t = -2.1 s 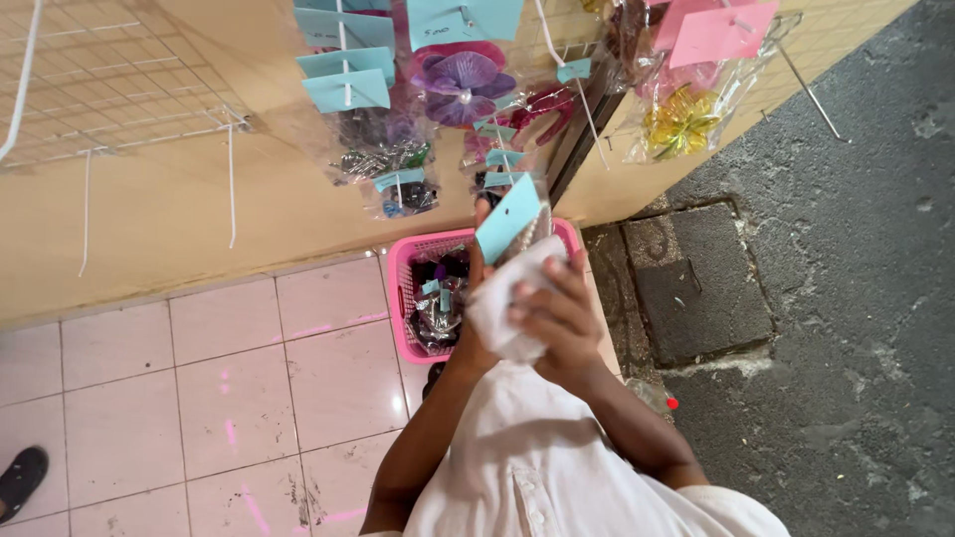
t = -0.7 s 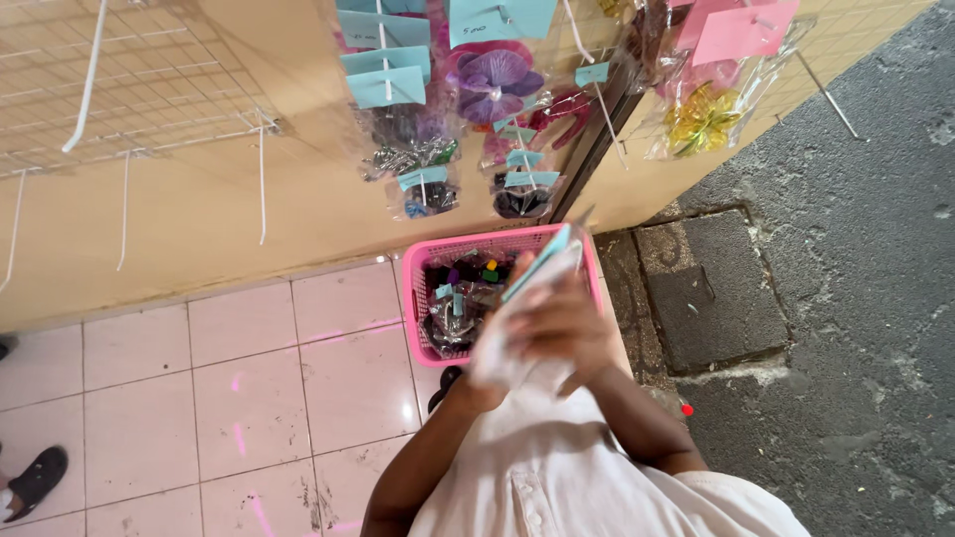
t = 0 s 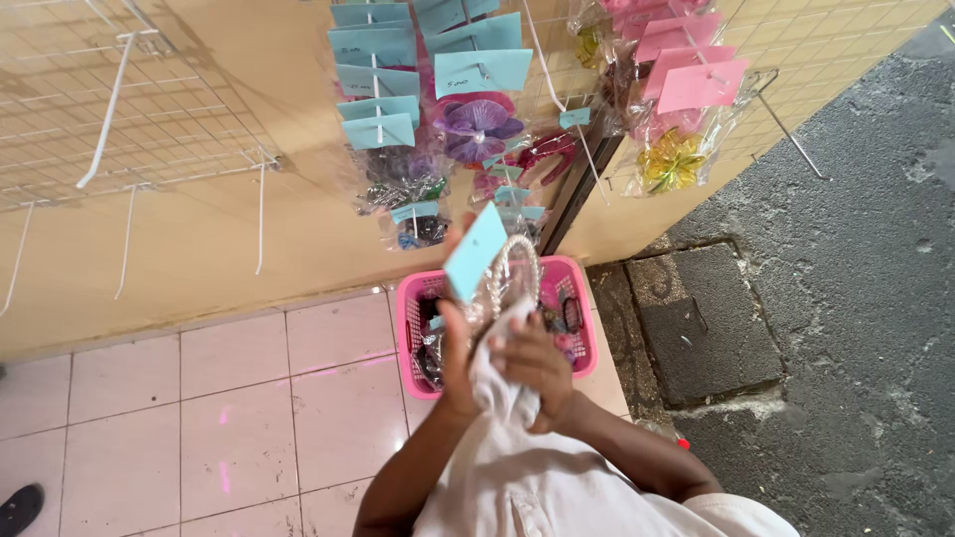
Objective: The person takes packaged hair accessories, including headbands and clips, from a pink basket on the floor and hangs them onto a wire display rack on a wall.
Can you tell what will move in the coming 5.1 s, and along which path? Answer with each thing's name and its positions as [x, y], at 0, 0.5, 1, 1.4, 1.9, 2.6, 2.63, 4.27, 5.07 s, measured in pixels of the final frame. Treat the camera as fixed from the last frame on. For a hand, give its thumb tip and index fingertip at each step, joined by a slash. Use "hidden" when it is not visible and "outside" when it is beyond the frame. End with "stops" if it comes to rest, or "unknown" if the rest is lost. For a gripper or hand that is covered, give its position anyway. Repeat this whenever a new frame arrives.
white folded cloth: [504, 365] [611, 367] [641, 358] [676, 361] [627, 332] outside outside outside outside
bagged pearl headband with blue tag: [500, 283] [531, 286] [627, 284] [648, 291] [651, 257] outside outside outside outside
left hand: [444, 310]/[482, 241] [399, 277]/[422, 196] [497, 249]/[541, 215] [703, 380]/[633, 268] [573, 267]/[554, 227] outside outside outside outside
right hand: [535, 423]/[524, 357] [617, 351]/[567, 317] [635, 349]/[630, 330] [680, 360]/[695, 357] [626, 333]/[627, 319] outside outside outside outside

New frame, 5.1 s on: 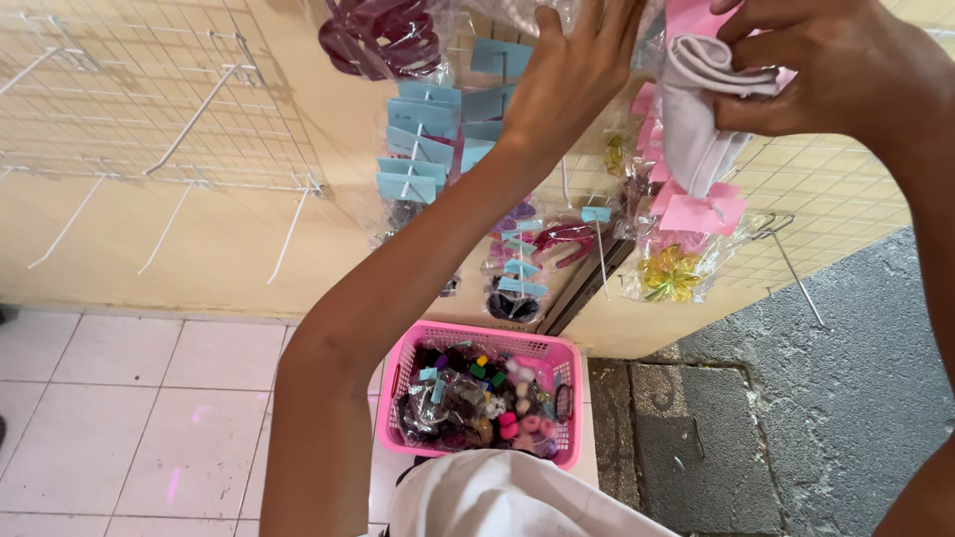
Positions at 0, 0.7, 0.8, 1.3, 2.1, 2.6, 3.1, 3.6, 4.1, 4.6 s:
white folded cloth: [701, 112] [707, 114] [707, 114] [716, 109] [645, 90] [675, 205] [754, 135] [951, 118] [817, 156] [786, 104]
bagged pearl headband with blue tag: [519, 15] [534, 19] [535, 19] [545, 22] [601, 13] [654, 5] stops
bagged pink flower accessory with pink tag: [693, 128] [693, 128] [693, 128] [693, 128] [693, 128] [708, 115] [686, 148] [725, 131] [696, 131] [712, 94]
left hand: [586, 46]/outside [592, 44]/[614, 12] [594, 46]/[618, 10] [613, 63]/[615, 27] [611, 41]/[587, 18] [681, 115]/[721, 95] [701, 248]/[763, 109] [726, 167]/[727, 104] [696, 157]/[688, 111] [710, 126]/[687, 13]
right hand: [723, 106]/[738, 65] [718, 113]/[744, 66] [718, 114]/[743, 68] [735, 118]/[756, 64] [666, 79]/[695, 69] [681, 204]/[712, 176] [795, 119]/[811, 80] outside [809, 75]/[800, 73] [787, 7]/[775, 31]

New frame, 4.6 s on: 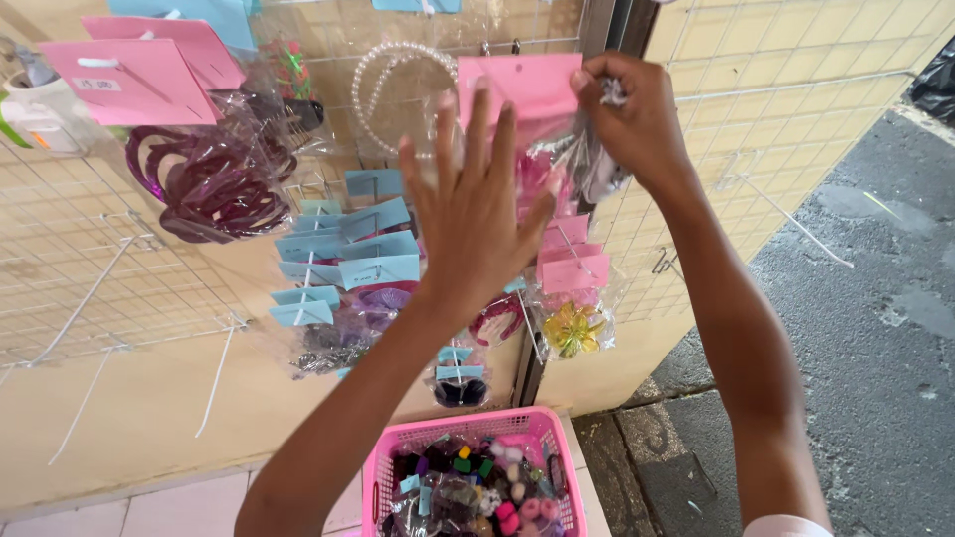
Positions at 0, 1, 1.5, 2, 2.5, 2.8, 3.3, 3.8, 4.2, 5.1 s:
white folded cloth: [606, 149] [620, 153] [634, 157] [641, 329] [456, 416] [454, 442] outside [477, 513] [457, 506] outside
bagged pearl headband with blue tag: hidden hidden hidden hidden hidden hidden [423, 471] [423, 471] [444, 485] outside
bagged pink flower accessory with pink tag: [540, 157] [554, 177] [556, 176] [427, 355] stops
left hand: [544, 183]/[486, 104] [545, 198]/[517, 121] [547, 220]/[534, 135] [589, 302]/[583, 245] [430, 439]/[437, 417] [412, 482]/[397, 447] outside [453, 528]/[449, 526] [433, 490]/[427, 493] outside
right hand: [574, 79]/[578, 96] [584, 91]/[586, 106] [611, 93]/[615, 91] [682, 249]/[671, 209] [466, 434]/[469, 388] [444, 461]/[442, 444] outside [470, 505]/[470, 509] [451, 492]/[443, 497] outside

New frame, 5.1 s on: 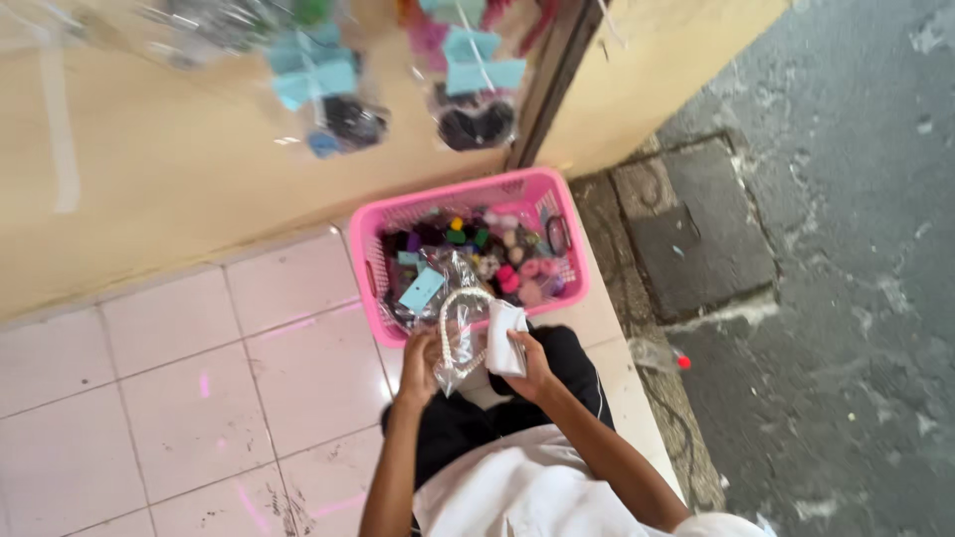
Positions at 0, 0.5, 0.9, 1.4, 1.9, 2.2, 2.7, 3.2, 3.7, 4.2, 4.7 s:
white folded cloth: [506, 337] [494, 332] [498, 287] [520, 262] [558, 259] [535, 251] [467, 221] [442, 260] [426, 287] [523, 215] [470, 221]
bagged pearl headband with blue tag: [457, 321] [400, 355] [401, 288] [424, 232] [388, 137] [294, 60] [271, 53] [266, 121] [361, 121] [386, 151] [418, 41]
left hand: [436, 333]/[446, 327] [343, 412]/[307, 373] [403, 462]/[425, 387] [468, 317]/[526, 226] [406, 277]/[426, 245] [328, 207]/[388, 155] [357, 217]/[419, 165] [368, 254]/[445, 212] [429, 255]/[495, 237] [437, 244]/[501, 205] [418, 236]/[492, 192]
right hand: [515, 336]/[501, 332] [496, 324]/[481, 323] [505, 276]/[492, 273] [521, 248]/[509, 249] [568, 248]/[549, 235] [553, 251]/[534, 220] [482, 211]/[498, 184] [433, 269]/[420, 262] [442, 297]/[448, 250] [464, 268]/[501, 206] [459, 230]/[502, 156]

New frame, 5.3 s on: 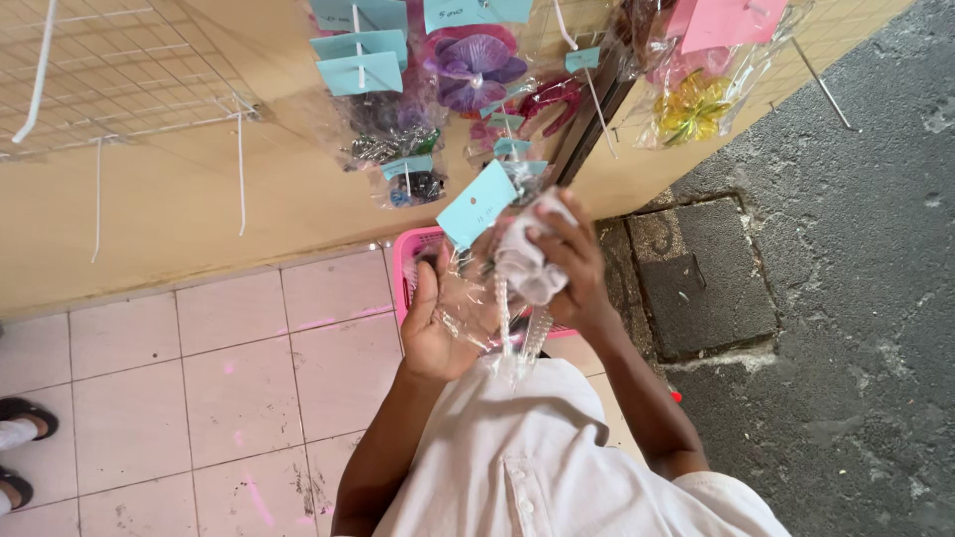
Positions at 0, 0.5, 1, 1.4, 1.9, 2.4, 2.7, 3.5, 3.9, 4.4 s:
white folded cloth: [534, 251] [497, 241] [553, 268] [462, 335] [500, 327] [528, 327] [547, 329] [586, 247] [560, 262] [499, 333]
bagged pearl headband with blue tag: [495, 283] [492, 282] [479, 246] [485, 244] [524, 272] [538, 283] [547, 279] [478, 279] [469, 292] [464, 301]
left hand: [420, 263]/[468, 221] [441, 265]/[484, 233] [384, 237]/[416, 221] [384, 253]/[422, 211] [411, 273]/[482, 239] [445, 299]/[520, 294] [441, 298]/[523, 262] [329, 258]/[404, 189] [433, 275]/[481, 234] [406, 277]/[481, 227]
right hand: [505, 312]/[502, 268] [524, 274]/[505, 214] [517, 286]/[539, 255] [459, 349]/[457, 325] [484, 331]/[491, 312] [503, 325]/[519, 302] [512, 313]/[518, 296] [607, 254]/[597, 211] [563, 283]/[565, 254] [492, 359]/[491, 332]

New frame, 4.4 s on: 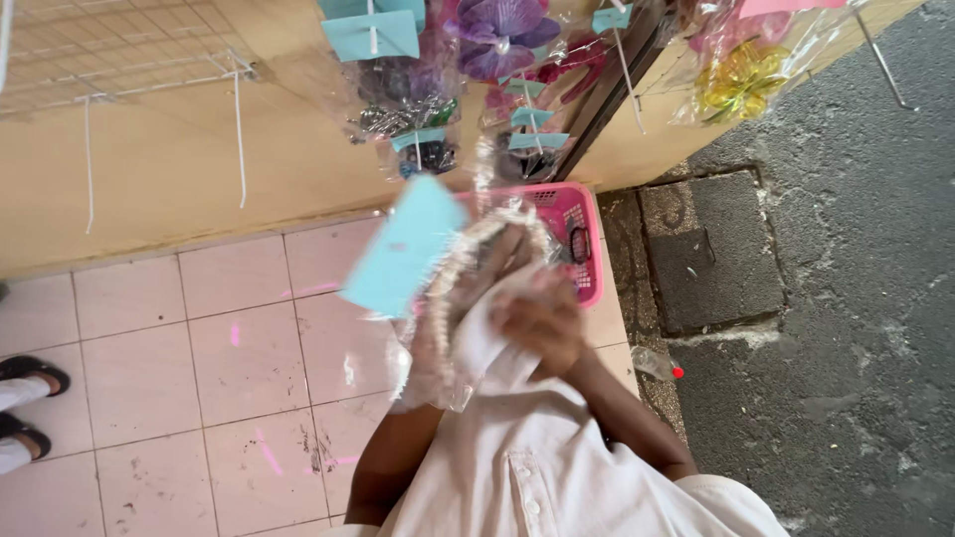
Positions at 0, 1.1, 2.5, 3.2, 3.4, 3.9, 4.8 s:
white folded cloth: [500, 325] [461, 303] [590, 285] [574, 253] [591, 216] [524, 319] [527, 252]
bagged pearl headband with blue tag: [463, 291] [435, 246] [494, 316] [468, 265] [449, 240] [442, 260] [386, 291]
left hand: [400, 267]/[481, 209] [367, 239]/[465, 182] [357, 253]/[463, 173] [497, 320]/[492, 242] [465, 275]/[457, 215] [436, 305]/[446, 229] [358, 353]/[314, 292]
right hand: [492, 352]/[492, 323] [475, 346]/[449, 308] [609, 285]/[581, 265] [593, 256]/[572, 239] [590, 244]/[574, 244] [517, 351]/[513, 343] [506, 287]/[519, 282]

